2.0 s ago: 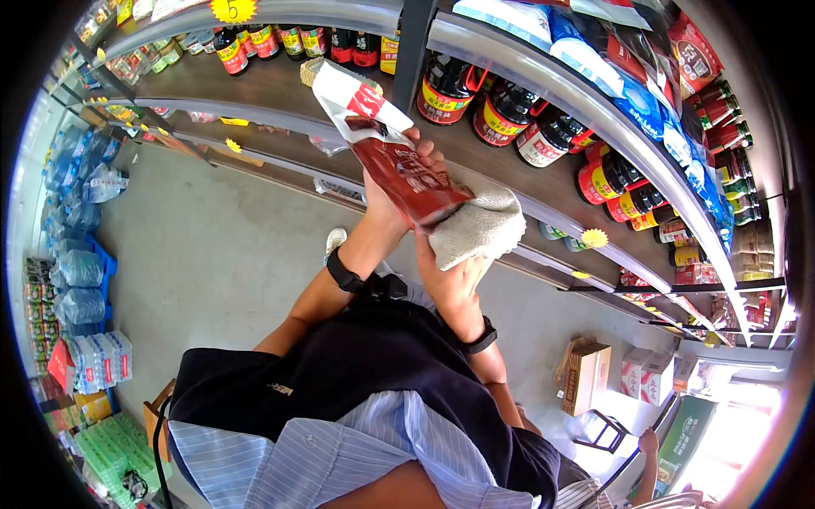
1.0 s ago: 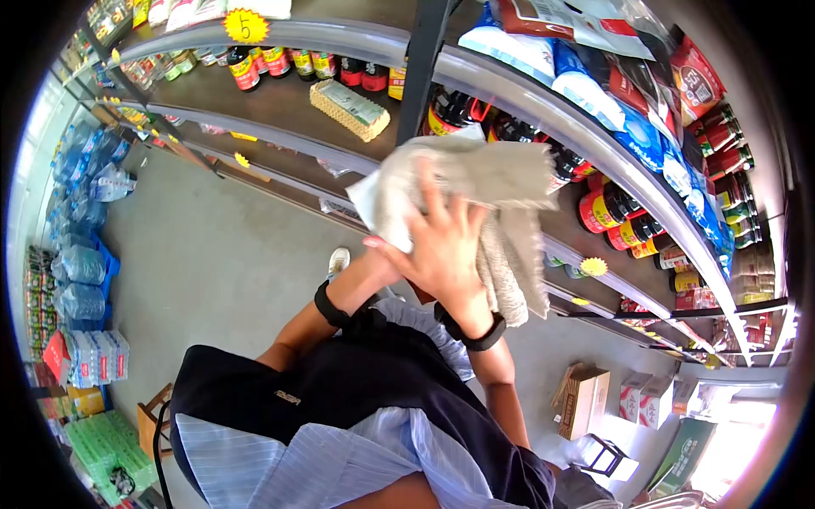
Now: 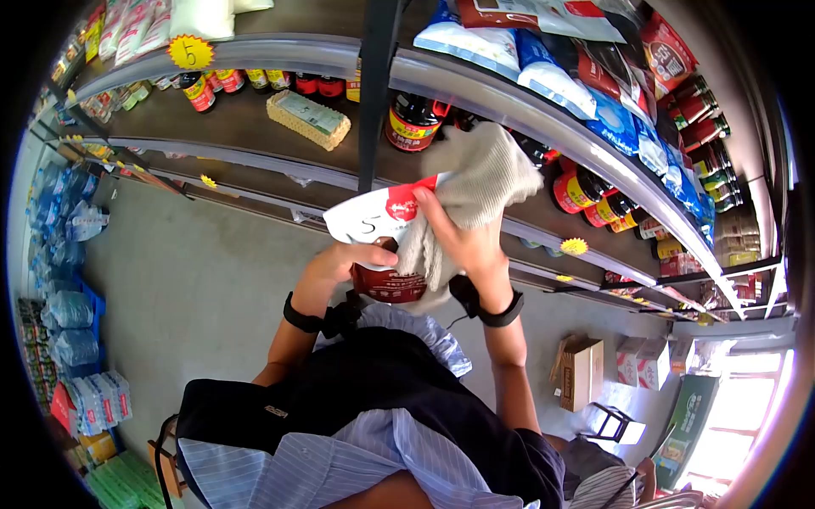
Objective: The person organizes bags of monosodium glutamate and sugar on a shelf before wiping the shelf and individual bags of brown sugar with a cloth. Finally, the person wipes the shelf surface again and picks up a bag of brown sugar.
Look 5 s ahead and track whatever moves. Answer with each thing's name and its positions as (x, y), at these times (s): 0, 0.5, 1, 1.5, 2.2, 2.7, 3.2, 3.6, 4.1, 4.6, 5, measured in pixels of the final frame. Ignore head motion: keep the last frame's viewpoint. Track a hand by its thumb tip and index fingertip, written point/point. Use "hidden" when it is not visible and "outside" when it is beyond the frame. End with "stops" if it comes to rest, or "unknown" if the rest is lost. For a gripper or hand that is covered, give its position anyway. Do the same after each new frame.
red and white brown sugar bag: (382, 235) (397, 249) (353, 244) (218, 15) outside (113, 111) (144, 104) (146, 130) (90, 151) (87, 118) (82, 115)
beige wiping cloth: (471, 191) (475, 235) (559, 247) (494, 284) (469, 172) outside (326, 1) (338, 2) (338, 4) outside (349, 8)
left hand: (390, 254)/(404, 214) (388, 257)/(390, 242) (321, 241)/(322, 231) (175, 23)/(187, 12) outside (91, 98)/(101, 91) (128, 91)/(133, 92) (127, 121)/(130, 111) (70, 157)/(77, 146) (69, 133)/(77, 114) (58, 153)/(62, 137)
right hand: (414, 197)/(433, 186) (524, 160)/(503, 176) (646, 230)/(635, 222) (554, 233)/(541, 241) (483, 225)/(500, 186) outside outside (315, 14)/outside (309, 26)/(328, 7) outside (326, 18)/(341, 1)

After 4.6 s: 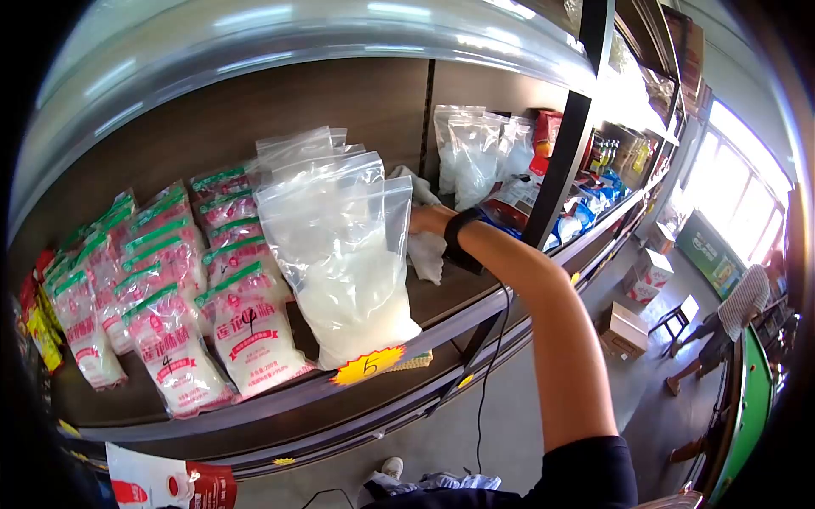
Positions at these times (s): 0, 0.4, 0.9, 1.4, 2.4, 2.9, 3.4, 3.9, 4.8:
red and white brown sugar bag: (172, 485) (140, 475) (148, 502) outside hidden hidden hidden outside outside
beige wiping cloth: (423, 229) (464, 260) (418, 215) (399, 155) (512, 226) (511, 228) (550, 176) (560, 160) (492, 329)
left hand: outside/(149, 484) outside unknown
right hand: (387, 230)/(375, 216) (453, 275)/(436, 254) (380, 214)/(365, 194) (405, 142)/(400, 114) (529, 244)/(517, 237) (544, 217)/(533, 204) (585, 190)/(582, 162) (566, 137)/(574, 119) (491, 327)/(498, 314)

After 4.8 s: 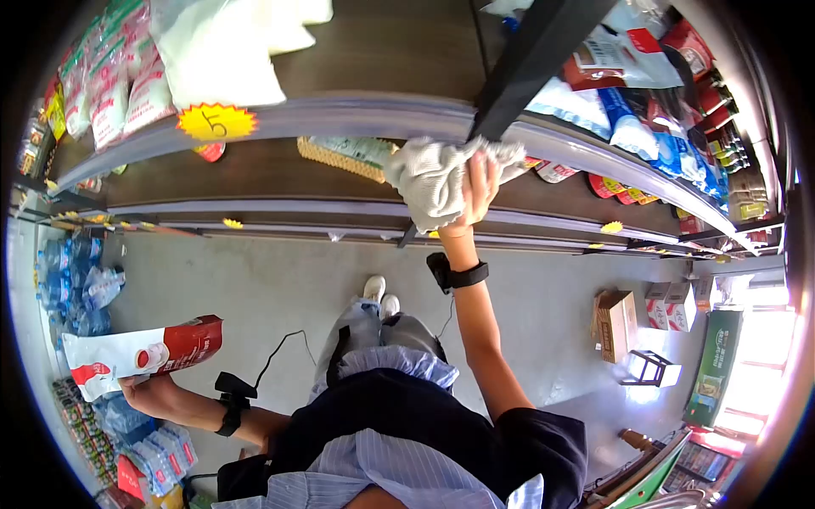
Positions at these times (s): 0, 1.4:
red and white brown sugar bag: (144, 354) (170, 225)
beige wiping cloth: (439, 176) (543, 258)
left hand: (127, 370)/(115, 347) (142, 240)/(140, 217)
right hand: (441, 173)/(460, 161) (511, 249)/(528, 241)

